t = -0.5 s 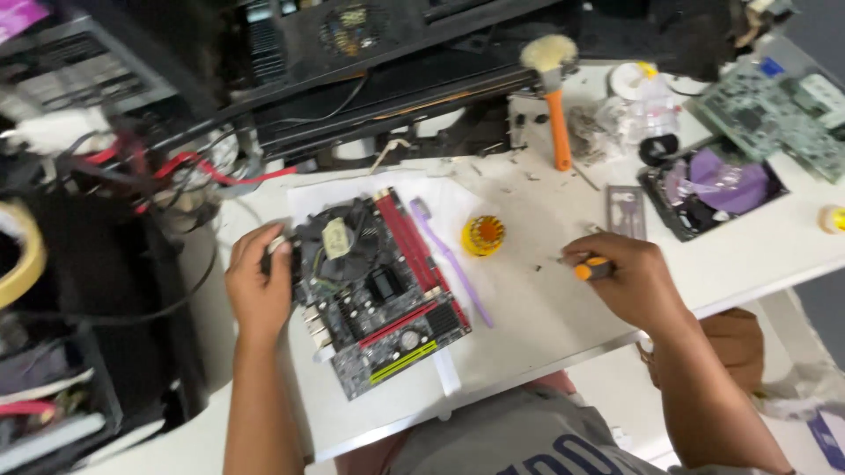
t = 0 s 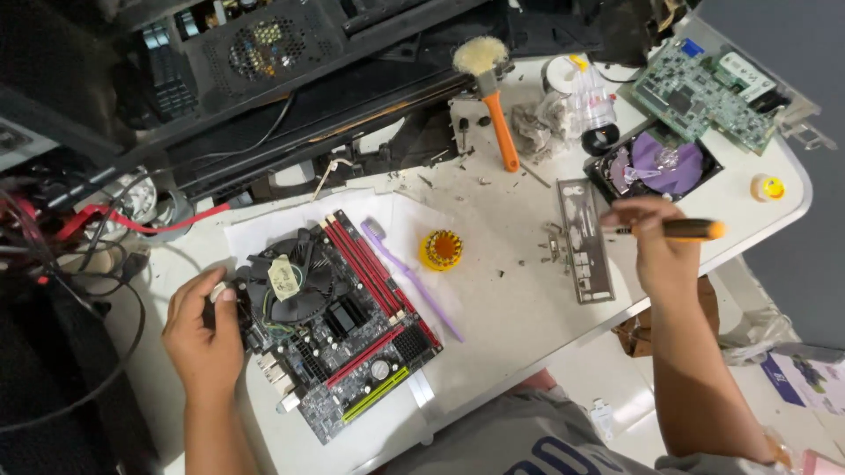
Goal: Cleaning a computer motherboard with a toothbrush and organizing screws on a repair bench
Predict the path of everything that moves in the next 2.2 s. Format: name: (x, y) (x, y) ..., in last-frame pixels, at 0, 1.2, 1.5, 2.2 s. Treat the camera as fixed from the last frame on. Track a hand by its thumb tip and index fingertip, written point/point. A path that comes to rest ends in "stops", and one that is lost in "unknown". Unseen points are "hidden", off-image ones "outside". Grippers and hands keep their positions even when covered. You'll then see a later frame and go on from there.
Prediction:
orange and black screwdriver: (684, 230) (553, 143) (733, 63) (629, 135)
crumpled dirty tissue: (544, 125) (535, 110) (671, 28) (574, 99)
right hand: (646, 216)/(619, 205) (558, 119)/(539, 105) (671, 50)/(713, 34) (579, 135)/(622, 96)

